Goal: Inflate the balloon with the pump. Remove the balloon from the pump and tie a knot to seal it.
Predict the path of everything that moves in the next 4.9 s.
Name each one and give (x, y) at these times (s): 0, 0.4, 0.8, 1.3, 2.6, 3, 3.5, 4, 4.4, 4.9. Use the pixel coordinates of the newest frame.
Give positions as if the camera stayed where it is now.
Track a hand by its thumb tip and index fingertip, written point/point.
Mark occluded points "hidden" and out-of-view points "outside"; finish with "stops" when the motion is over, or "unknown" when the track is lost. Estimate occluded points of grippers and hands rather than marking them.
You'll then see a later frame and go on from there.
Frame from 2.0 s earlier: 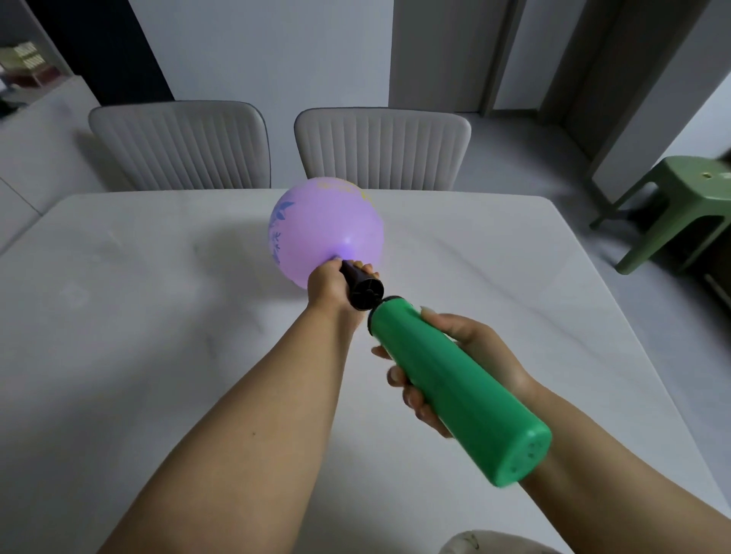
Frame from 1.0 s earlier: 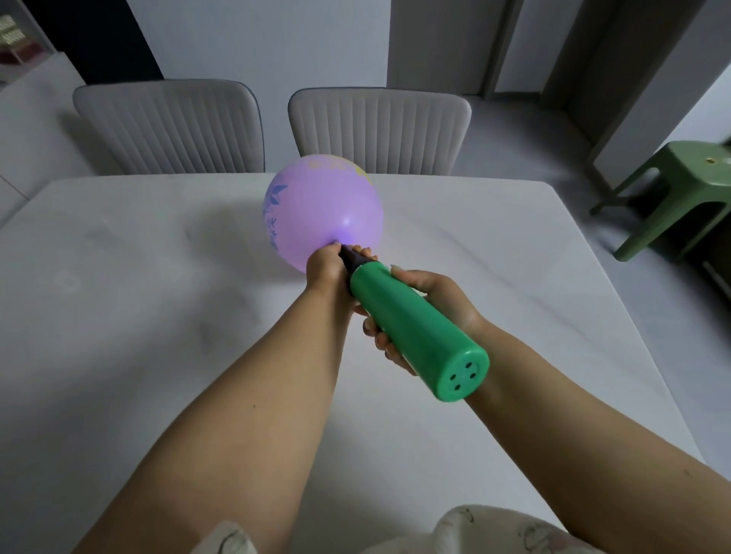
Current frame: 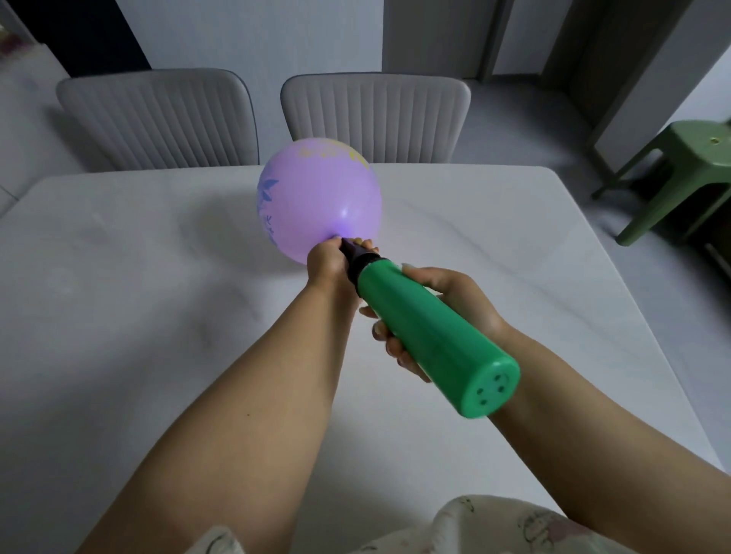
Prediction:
purple patterned balloon: (319, 200) (339, 191) (332, 189) (326, 185) (314, 184) (307, 195) (331, 195) (314, 194) (337, 198) (363, 204)
green hand pump with black nozzle: (428, 329) (462, 369) (421, 329) (397, 310) (419, 351) (390, 330) (395, 359) (440, 367) (465, 376) (466, 379)
left hand: (346, 244)/(354, 244) (344, 235)/(351, 234) (339, 228)/(346, 230) (340, 233)/(345, 235) (316, 222)/(321, 222) (329, 242)/(336, 246) (332, 246)/(339, 251) (323, 253)/(331, 246) (336, 256)/(346, 259) (352, 249)/(367, 257)
right hand: (393, 277)/(364, 318) (421, 301)/(383, 343) (389, 277)/(358, 316) (369, 264)/(341, 301) (381, 283)/(344, 327) (358, 280)/(333, 316) (346, 274)/(345, 315) (405, 294)/(425, 313) (431, 316)/(462, 319) (395, 254)/(399, 238)

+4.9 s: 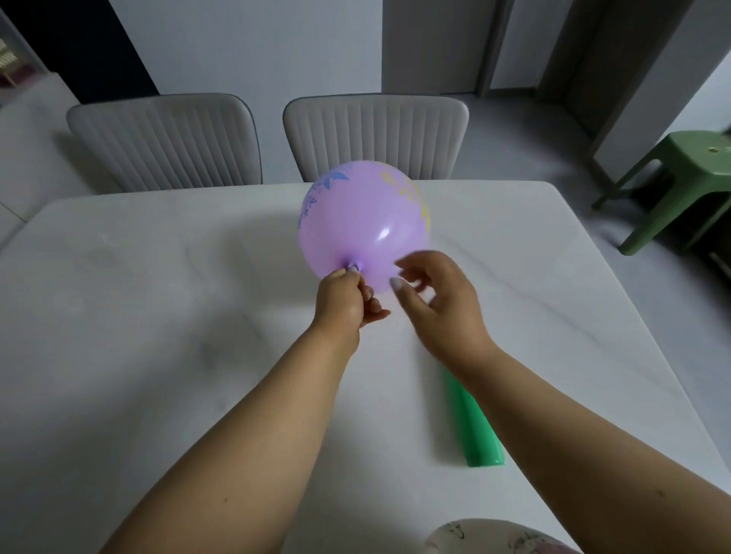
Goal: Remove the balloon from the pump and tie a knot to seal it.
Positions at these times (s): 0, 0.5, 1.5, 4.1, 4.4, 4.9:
purple patterned balloon: (364, 226) (394, 242) (410, 325) (481, 333) (346, 332) (418, 324)
left hand: (354, 270)/(369, 278) (361, 293)/(374, 300) (393, 270)/(399, 227) (343, 215)/(339, 206) (370, 172)/(375, 173) (379, 199)/(388, 203)
right hand: (397, 278)/(400, 261) (366, 287)/(359, 258) (388, 232)/(382, 234) (382, 170)/(380, 167) (378, 158)/(383, 165) (394, 192)/(393, 195)

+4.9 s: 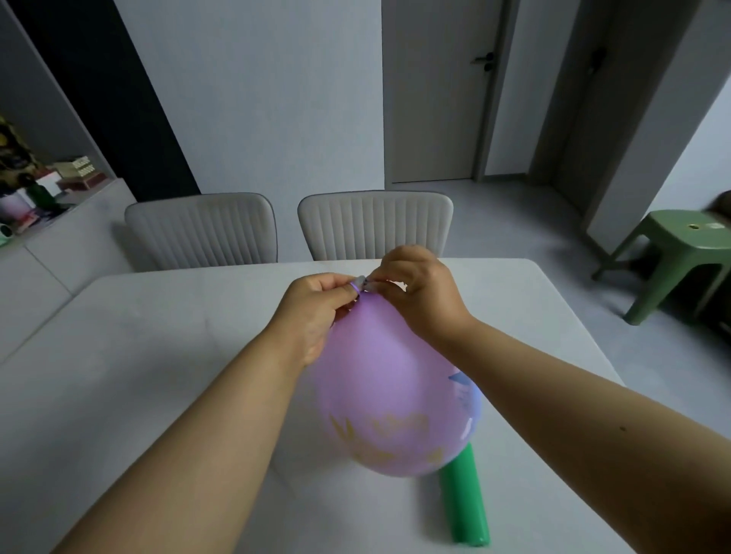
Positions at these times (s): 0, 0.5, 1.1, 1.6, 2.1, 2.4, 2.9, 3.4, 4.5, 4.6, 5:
purple patterned balloon: (394, 386) (405, 399) (385, 269) (377, 272) (379, 267) (375, 265) (369, 289) (376, 298) (382, 356) (383, 359) (383, 377)
left hand: (361, 283)/(369, 286) (354, 294)/(363, 301) (351, 295)/(358, 292) (363, 313)/(370, 310) (361, 318)/(370, 308) (366, 320)/(371, 310) (370, 320)/(375, 322) (362, 323)/(365, 321) (381, 361)/(351, 320) (383, 372)/(351, 324) (328, 342)/(319, 335)
right hand: (372, 278)/(372, 280) (364, 298)/(367, 281) (365, 307)/(361, 303) (371, 318)/(376, 323) (375, 315)/(383, 322) (377, 318)/(384, 323) (383, 325)/(381, 325) (371, 329)/(371, 325) (413, 333)/(427, 305) (417, 326)/(430, 311) (432, 328)/(419, 350)

